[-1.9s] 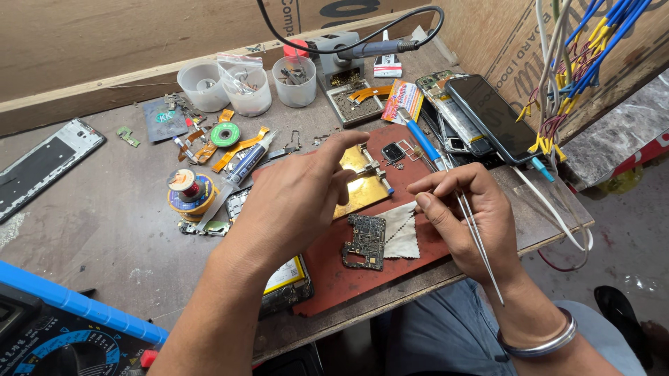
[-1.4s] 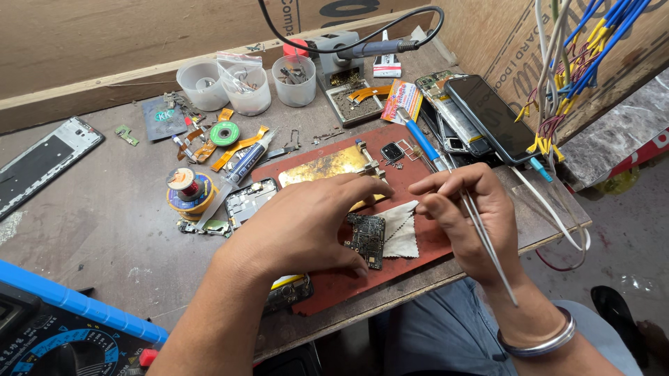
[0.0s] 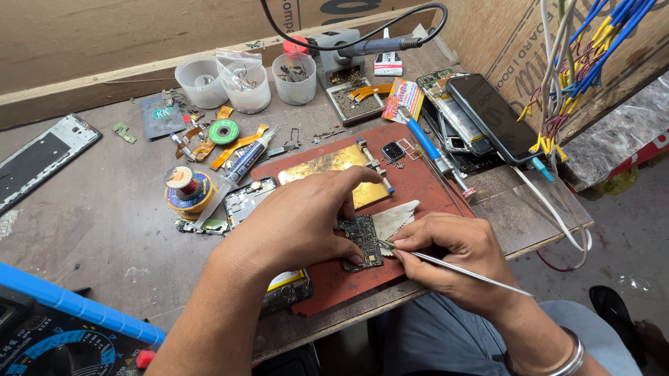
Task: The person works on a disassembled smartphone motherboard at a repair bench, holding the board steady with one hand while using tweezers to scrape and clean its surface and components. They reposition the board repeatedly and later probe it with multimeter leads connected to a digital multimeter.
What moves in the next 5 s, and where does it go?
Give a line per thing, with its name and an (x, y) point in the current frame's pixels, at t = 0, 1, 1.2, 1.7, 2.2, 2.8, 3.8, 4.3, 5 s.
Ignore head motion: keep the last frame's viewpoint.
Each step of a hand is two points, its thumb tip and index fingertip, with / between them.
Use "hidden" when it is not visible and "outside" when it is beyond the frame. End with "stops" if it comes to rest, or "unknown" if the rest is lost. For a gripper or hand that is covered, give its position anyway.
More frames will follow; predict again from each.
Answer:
plain steel tweezers: (455, 267) (456, 263) (455, 261) (452, 259) (451, 257) (457, 254) (457, 261) (465, 263) (486, 266)
small white cleaning cloth: (392, 221) (392, 221) (392, 221) (392, 221) (392, 221) (392, 221) (392, 221) (392, 221) (394, 247)
left hand: (354, 267)/(379, 176) (354, 265)/(380, 180) (354, 265)/(379, 179) (353, 264)/(379, 179) (354, 264)/(379, 179) (352, 265)/(379, 179) (353, 266)/(379, 179) (353, 268)/(381, 180) (371, 259)/(357, 189)
right hand: (403, 256)/(402, 246) (401, 252)/(401, 244) (400, 250)/(400, 243) (400, 247)/(399, 239) (398, 245)/(398, 235) (397, 243)/(395, 236) (399, 248)/(400, 241) (404, 243)/(406, 238) (429, 236)/(438, 215)

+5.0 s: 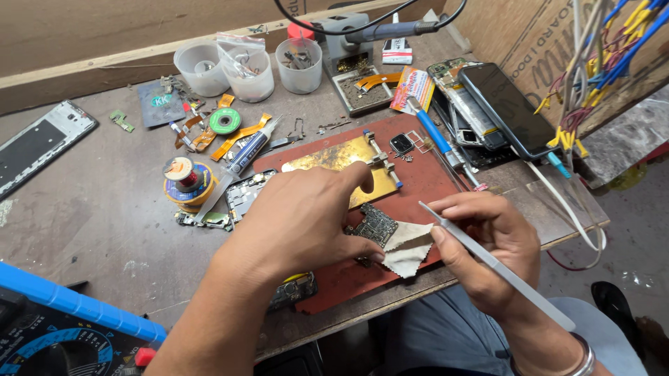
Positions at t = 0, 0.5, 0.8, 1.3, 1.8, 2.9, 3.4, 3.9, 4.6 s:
black smartphone motherboard: (374, 228) (379, 229) (379, 220) (379, 225) (377, 220) (372, 250) (370, 240) stops
plain steel tweezers: (495, 265) (493, 256) (588, 250) (441, 215) (413, 211) stops
tweezers with blade tied on the end: (456, 178) (456, 178) (456, 178) (456, 178) (450, 171) (469, 228) (469, 256) (459, 258) (463, 238)
small white cleaning cloth: (406, 248) (406, 259) (406, 259) (406, 259) (406, 259) (391, 238) (396, 232) stops
left hand: (377, 256)/(363, 184) (373, 264)/(371, 192) (367, 237)/(372, 185) (372, 236)/(375, 184) (372, 228)/(379, 183) (363, 283)/(378, 208) (359, 273)/(380, 191) (361, 278)/(383, 192) (357, 271)/(379, 186)
right hand: (437, 233)/(448, 211) (440, 225)/(455, 206) (523, 225)/(488, 222) (436, 229)/(435, 208) (445, 187)/(453, 168) (483, 233)/(469, 193) (446, 260)/(436, 246) (434, 272)/(427, 257) (428, 251)/(426, 235)

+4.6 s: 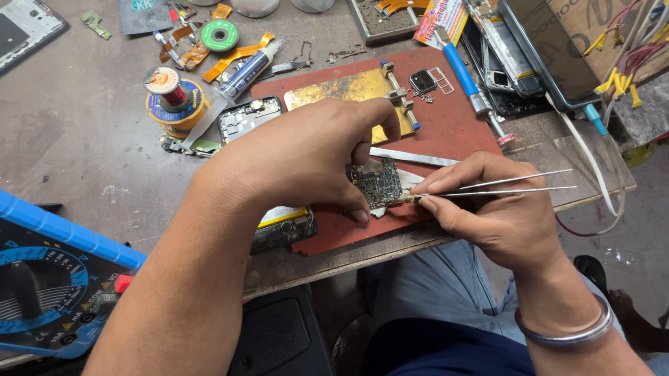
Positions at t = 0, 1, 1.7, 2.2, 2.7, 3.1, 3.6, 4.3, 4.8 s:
tweezers with blade tied on the end: (484, 189) (484, 188) (483, 188) (480, 190) (472, 196) stops

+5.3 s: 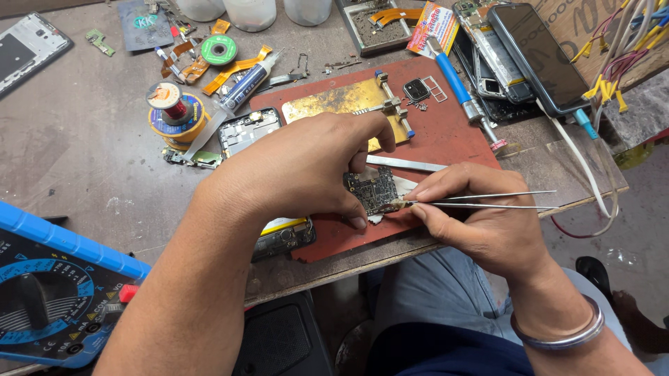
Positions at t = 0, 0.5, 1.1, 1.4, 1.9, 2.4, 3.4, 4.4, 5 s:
black smartphone motherboard: (372, 192) (372, 191) (373, 191) (373, 191) (368, 176) (367, 188) (376, 193) (373, 202) (376, 204)
tweezers with blade tied on the end: (466, 202) (464, 216) (469, 215) (472, 214) (477, 233) (474, 222) (509, 192) (465, 206) (467, 170)
small white cleaning cloth: (402, 187) (402, 187) (402, 187) (402, 187) (398, 176) (388, 189) stops
left hand: (356, 227)/(388, 142) (356, 226)/(389, 142) (356, 226)/(385, 145) (358, 226)/(385, 146) (374, 218)/(376, 136) (359, 229)/(377, 155) (388, 190)/(382, 152) (361, 220)/(356, 169) (359, 221)/(362, 178)
right hand: (423, 213)/(421, 197) (429, 228)/(426, 216) (433, 227)/(433, 217) (434, 227)/(439, 217) (433, 219)/(453, 212) (428, 210)/(433, 194) (481, 185)/(486, 176) (420, 197)/(419, 187) (433, 180)/(428, 167)

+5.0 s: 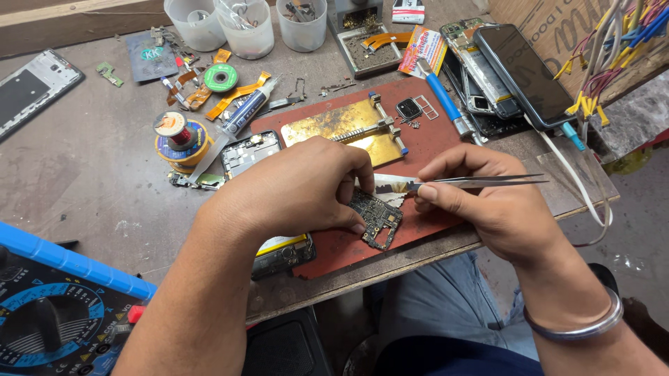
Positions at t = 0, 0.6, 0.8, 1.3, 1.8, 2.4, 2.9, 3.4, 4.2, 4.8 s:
black smartphone motherboard: (374, 218) (386, 220) (369, 218) (363, 216) stops
tweezers with blade tied on the end: (462, 183) (479, 204) (482, 209) (458, 212) (451, 212) stops
left hand: (358, 236)/(360, 193) (397, 268)/(380, 163) (370, 266)/(379, 148) (353, 269)/(379, 149) (358, 261)/(380, 148) (354, 256)/(377, 157) (355, 257)/(380, 159) (354, 258)/(381, 162) stops
right hand: (430, 193)/(424, 181) (439, 195)/(445, 187) (439, 200)/(445, 193) (418, 212)/(422, 204) (411, 211)/(416, 202) (410, 214)/(416, 206) (411, 216)/(415, 210) stops

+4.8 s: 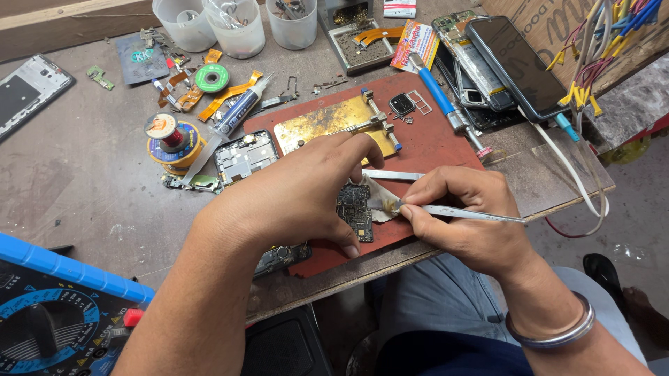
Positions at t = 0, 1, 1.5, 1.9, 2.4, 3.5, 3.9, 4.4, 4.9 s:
tweezers with blade tied on the end: (446, 211) (474, 205) (475, 195) (453, 218) (453, 218) (441, 234) (443, 240) (436, 229) (439, 227)
left hand: (352, 254)/(374, 162) (396, 199)/(383, 178) (379, 174)/(343, 170) (349, 243)/(347, 164) (363, 233)/(340, 165) (362, 232)/(343, 171) (361, 232)/(347, 170) stops
right hand: (408, 214)/(411, 208) (439, 207)/(448, 191) (449, 192)/(459, 181) (417, 209)/(422, 201) (418, 210)/(422, 199) (401, 221)/(409, 209) stops

